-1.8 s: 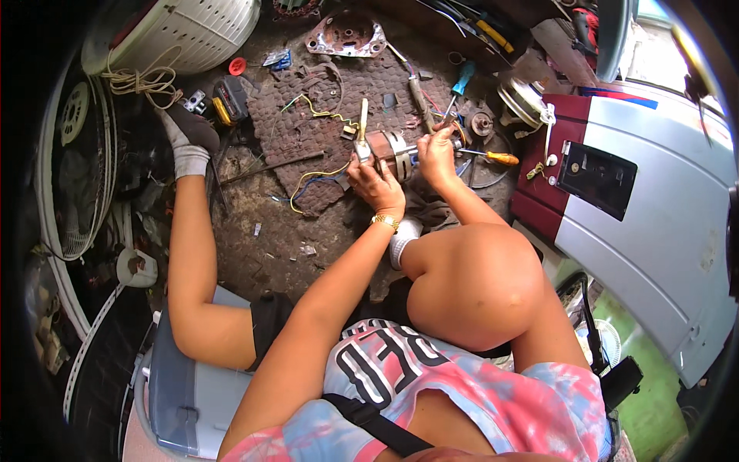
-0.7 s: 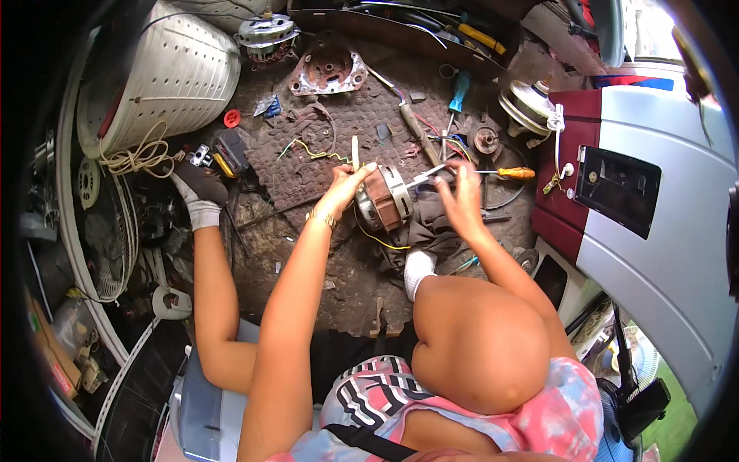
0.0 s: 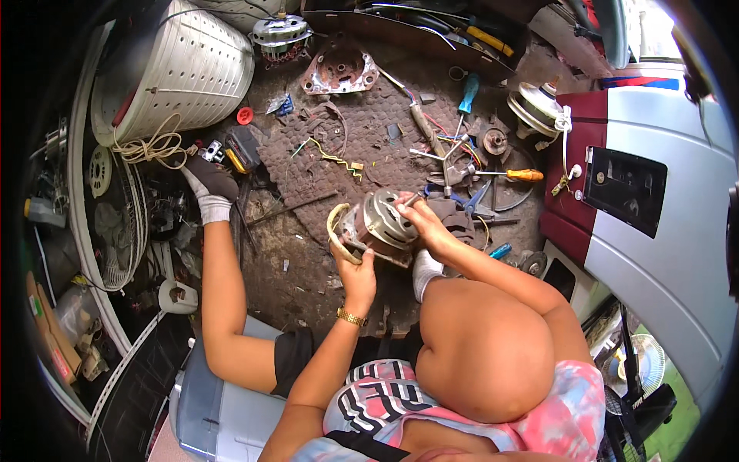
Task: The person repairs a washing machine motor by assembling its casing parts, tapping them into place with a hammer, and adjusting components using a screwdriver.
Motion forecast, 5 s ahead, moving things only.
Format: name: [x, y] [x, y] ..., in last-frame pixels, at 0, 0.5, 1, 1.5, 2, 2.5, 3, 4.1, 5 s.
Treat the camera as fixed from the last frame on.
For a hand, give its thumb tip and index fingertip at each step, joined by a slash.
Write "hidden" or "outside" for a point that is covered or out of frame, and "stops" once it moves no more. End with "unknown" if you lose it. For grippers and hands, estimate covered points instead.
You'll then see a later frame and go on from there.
washing machine motor: [382, 228] [365, 188] [361, 204] [370, 197] [383, 181] [383, 175] [385, 174] [398, 190] [389, 192]
left hand: [369, 251]/[348, 233] [356, 245]/[350, 238] [318, 181]/[316, 174] [330, 163]/[327, 158] [337, 169]/[336, 165] [341, 162]/[340, 157] [348, 160]/[349, 157] [411, 209]/[373, 170] [408, 209]/[370, 167]
right hand: [400, 204]/[396, 203] [389, 172]/[387, 183] [380, 201]/[385, 197] [393, 188]/[390, 177] [416, 169]/[404, 162] [416, 168]/[403, 162] [421, 169]/[407, 165] [345, 131]/[348, 130] [337, 132]/[340, 133]

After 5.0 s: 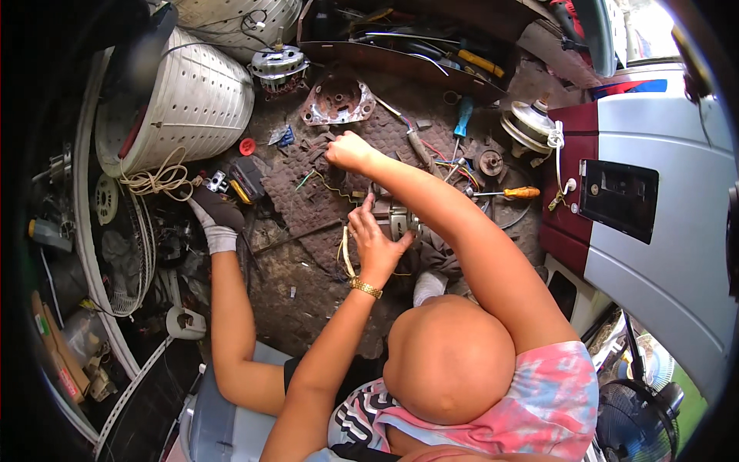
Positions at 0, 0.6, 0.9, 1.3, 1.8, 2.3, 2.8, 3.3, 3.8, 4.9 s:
right hand: [338, 160]/[341, 161] [401, 212]/[403, 201] [399, 215]/[397, 206] [403, 211]/[401, 203] [414, 211]/[409, 203] stops

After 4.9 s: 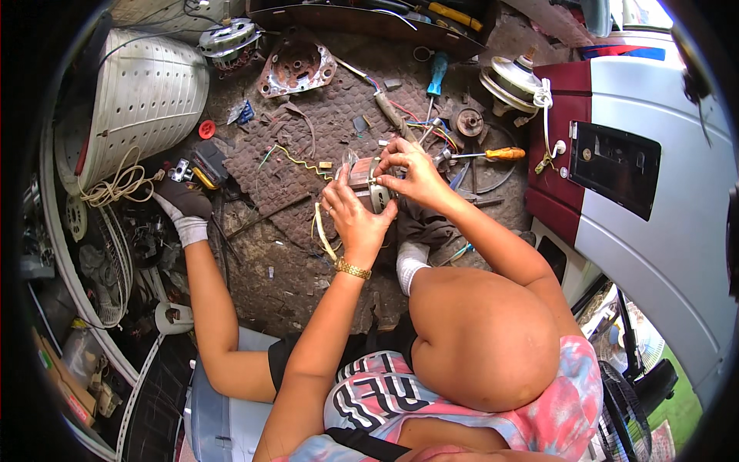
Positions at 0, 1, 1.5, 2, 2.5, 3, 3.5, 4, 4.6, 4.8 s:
Y-shaped socket wrench: [426, 133] [426, 133] [421, 147] [424, 146] [413, 180] [405, 175] [404, 162] [415, 170] [408, 170] [417, 173]
left hand: [391, 202]/[346, 169] [393, 201]/[346, 168] [395, 201]/[346, 168] [389, 195]/[338, 163] [385, 194]/[335, 162] [383, 196]/[334, 161] [384, 193]/[336, 160] [389, 195]/[341, 162] [385, 197]/[337, 166] [391, 197]/[344, 164]
right hand: [381, 184]/[380, 174] [396, 185]/[378, 174] [421, 158]/[409, 144] [437, 154]/[422, 147] [424, 188]/[412, 182] [417, 181]/[402, 176] [422, 162]/[421, 153] [418, 161]/[425, 190] [424, 173]/[429, 168] [416, 169]/[422, 176]

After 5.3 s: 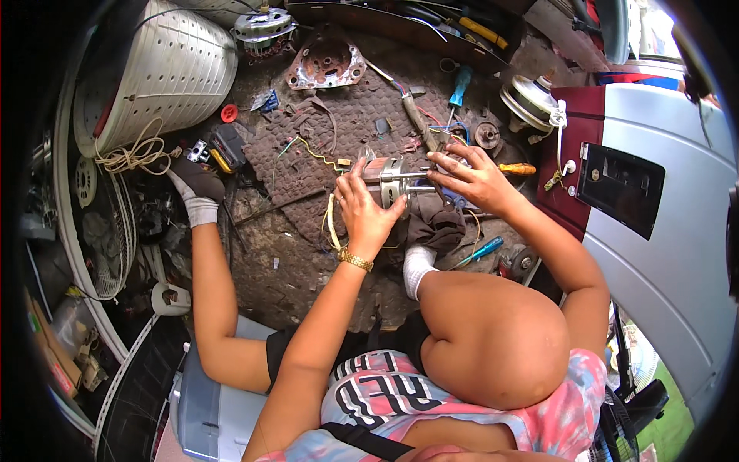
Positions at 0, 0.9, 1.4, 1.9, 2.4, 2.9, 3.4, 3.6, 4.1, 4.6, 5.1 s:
washing machine motor: [383, 182] [390, 181] [384, 182] [384, 184] [383, 186] [388, 186] [386, 186] [389, 194] [397, 200] stops
Y-shaped socket wrench: [432, 174] [442, 176] [434, 175] [433, 178] [434, 184] [439, 185] [436, 181] [440, 181] [451, 175] [466, 174] [459, 172]
long dark T-handle wrench: [279, 204] [279, 204] [279, 204] [279, 204] [279, 204] [279, 204] [279, 204] [279, 204] [270, 211] [319, 227] [323, 222]
left hand: [404, 199]/[363, 162] [408, 200]/[367, 163] [406, 200]/[361, 165] [404, 202]/[361, 167] [407, 204]/[366, 169] [409, 205]/[369, 169] [409, 202]/[366, 169] [418, 210]/[376, 182] [242, 215]/[223, 228] [264, 253]/[271, 252] [252, 237]/[257, 234]
right hand: [453, 183]/[434, 171] [437, 183]/[438, 178] [437, 179]/[447, 177] [455, 191]/[448, 179] [434, 173]/[438, 190] [435, 174]/[439, 194] [424, 198]/[426, 178] [434, 163]/[431, 180] [447, 164]/[446, 174] stops

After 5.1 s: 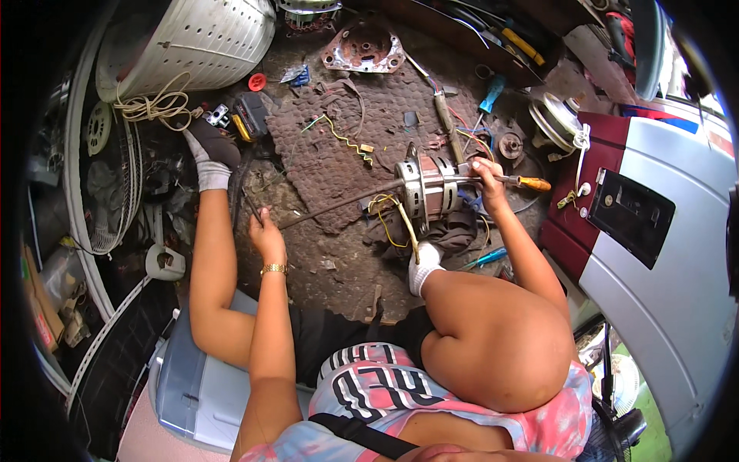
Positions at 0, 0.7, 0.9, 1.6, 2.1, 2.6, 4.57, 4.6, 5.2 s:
washing machine motor: [426, 188] [426, 188] [426, 188] [426, 188] [426, 188] [426, 188] [361, 242] [362, 244] [381, 247]
Y-shaped socket wrench: [480, 177] [472, 185] [474, 185] [463, 184] [461, 171] [473, 172] [388, 191] [388, 192] [410, 126]
long dark T-handle wrench: [336, 206] [339, 204] [339, 202] [327, 213] [326, 211] [338, 204] [296, 231] stops
left hand: [263, 210]/[267, 207] [268, 186]/[267, 184] [266, 186]/[264, 183] [266, 200]/[260, 206] [259, 207]/[263, 216] [271, 206]/[268, 213] [290, 195]/[276, 192] [296, 194]/[282, 185] [363, 227]/[354, 209]
right hand: [474, 164]/[470, 176] [463, 171]/[462, 183] [464, 171]/[464, 184] [457, 164]/[460, 181] [451, 168]/[468, 157] [463, 167]/[497, 157] [396, 204]/[398, 197] [387, 208]/[389, 202] [468, 63]/[475, 35]

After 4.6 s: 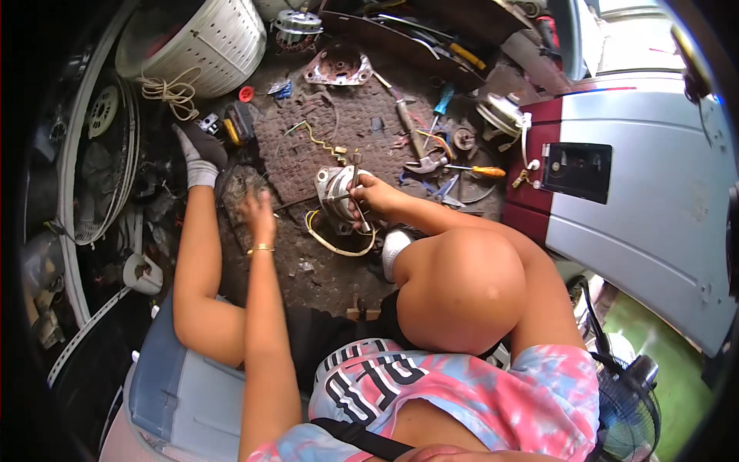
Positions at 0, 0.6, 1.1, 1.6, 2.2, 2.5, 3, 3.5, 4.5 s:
washing machine motor: [341, 196] [355, 203] [350, 214] [366, 295] [326, 345] [326, 345] [326, 345] [326, 345] [291, 266]
Y-shaped socket wrench: [353, 189] [370, 127] [385, 77] stops
dark brown rag: [413, 213] [413, 213] [413, 213] [413, 213] [375, 228] [385, 234] [396, 214] [404, 242] [391, 241]
left hand: [270, 195]/[256, 190] [334, 214]/[326, 197] [337, 198]/[326, 206] [325, 202]/[338, 179] [344, 245]/[335, 216] [371, 216]/[372, 210] [364, 198]/[362, 194] [383, 262]/[383, 244] [325, 200]/[311, 193]
right hand: [356, 191]/[357, 187] [417, 66]/[422, 44] [465, 124]/[465, 105] [532, 146]/[527, 120] [335, 197]/[338, 174] [409, 216]/[414, 203] [409, 180]/[411, 154] [556, 303]/[564, 290] [347, 225]/[334, 214]

